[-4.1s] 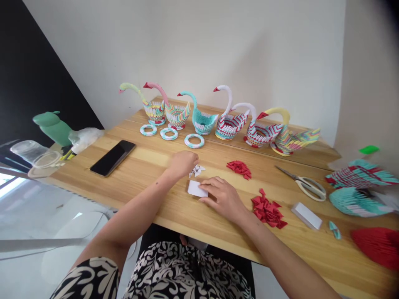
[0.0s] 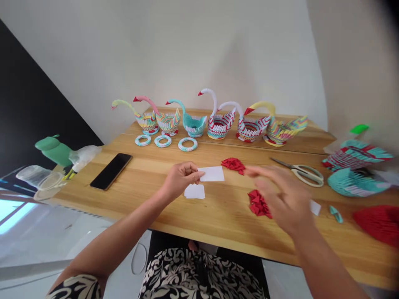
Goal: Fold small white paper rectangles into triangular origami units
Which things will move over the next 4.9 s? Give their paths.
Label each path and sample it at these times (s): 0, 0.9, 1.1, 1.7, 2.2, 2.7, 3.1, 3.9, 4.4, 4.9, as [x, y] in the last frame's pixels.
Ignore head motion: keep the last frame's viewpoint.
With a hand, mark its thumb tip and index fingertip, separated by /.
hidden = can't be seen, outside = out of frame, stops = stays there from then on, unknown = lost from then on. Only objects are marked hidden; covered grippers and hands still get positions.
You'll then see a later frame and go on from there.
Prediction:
small white paper rectangle: [211, 174] [211, 181] [212, 183] [213, 184] [212, 176] [213, 175] [215, 171] [216, 173] [212, 174] [212, 175]
left hand: [205, 173]/[199, 176] [208, 177]/[205, 181] [209, 180]/[207, 183] [209, 183]/[206, 188] [204, 177]/[201, 180] [192, 175]/[192, 173] [220, 165]/[215, 171] [218, 177]/[220, 172] [219, 177]/[218, 175] [219, 176]/[218, 176]
right hand: [246, 179]/[240, 169] [218, 176]/[218, 181] [219, 177]/[218, 182] [219, 177]/[217, 182] [217, 175]/[216, 177] [220, 172]/[218, 175] [228, 169]/[225, 163] [222, 173]/[222, 166] [222, 173]/[221, 174] [222, 173]/[220, 175]

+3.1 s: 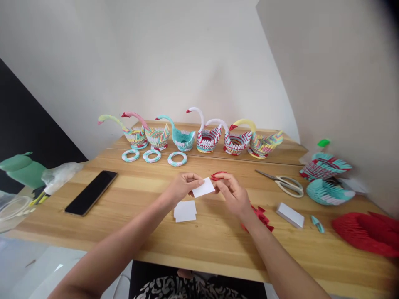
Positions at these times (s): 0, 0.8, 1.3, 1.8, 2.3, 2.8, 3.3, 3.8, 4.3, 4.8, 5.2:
left hand: [208, 182]/[204, 187] [206, 193]/[209, 188] [207, 193]/[207, 191] [207, 193]/[207, 192] [207, 191]/[206, 195] [205, 189]/[202, 196] [206, 190]/[201, 197] [202, 181]/[198, 188] [203, 182]/[200, 189] [203, 181]/[199, 191] [203, 187]/[201, 194]
right hand: [216, 185]/[213, 179] [211, 189]/[210, 182] [210, 189]/[209, 190] [210, 189]/[209, 191] [211, 189]/[210, 192] [209, 188]/[208, 191] [210, 189]/[211, 194] [211, 187]/[214, 194] [208, 190]/[213, 198] [215, 185]/[212, 183] [211, 190]/[207, 192]

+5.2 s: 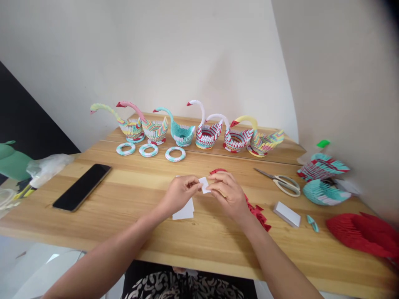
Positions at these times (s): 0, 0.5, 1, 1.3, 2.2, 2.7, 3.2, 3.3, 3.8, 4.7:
left hand: [203, 185]/[200, 192] [203, 188]/[204, 196] [207, 190]/[207, 190] [205, 189]/[207, 190] [208, 193]/[207, 199] [210, 191]/[205, 191] [206, 185]/[206, 178] [206, 184]/[207, 181] [202, 184]/[203, 192] [204, 187]/[205, 194]

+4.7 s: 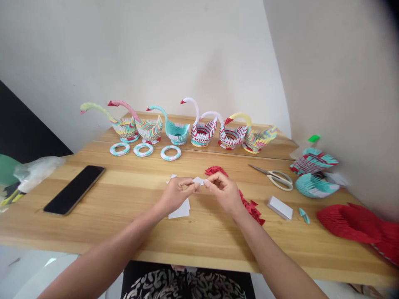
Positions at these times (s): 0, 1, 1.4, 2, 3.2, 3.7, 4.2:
small white paper rectangle: [199, 181] [201, 189] [201, 185] [197, 188] [201, 188] [202, 189] [203, 185]
right hand: [205, 182]/[207, 184] [204, 183]/[203, 183] [205, 182]/[204, 177] [208, 191]/[199, 189] [203, 183]/[203, 188] [204, 184]/[204, 190] [201, 185]/[204, 192]

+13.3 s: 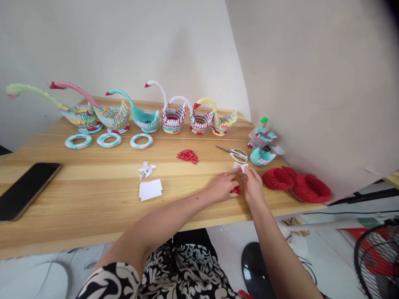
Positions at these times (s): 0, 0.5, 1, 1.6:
small white paper rectangle: [241, 167] [270, 170] [177, 162] [169, 160]
left hand: [239, 195]/[237, 190] [226, 191]/[230, 178] [147, 174]/[149, 158] [153, 172]/[159, 163]
right hand: [243, 166]/[244, 169] [271, 171]/[268, 170] [178, 160]/[177, 165] [170, 159]/[170, 165]

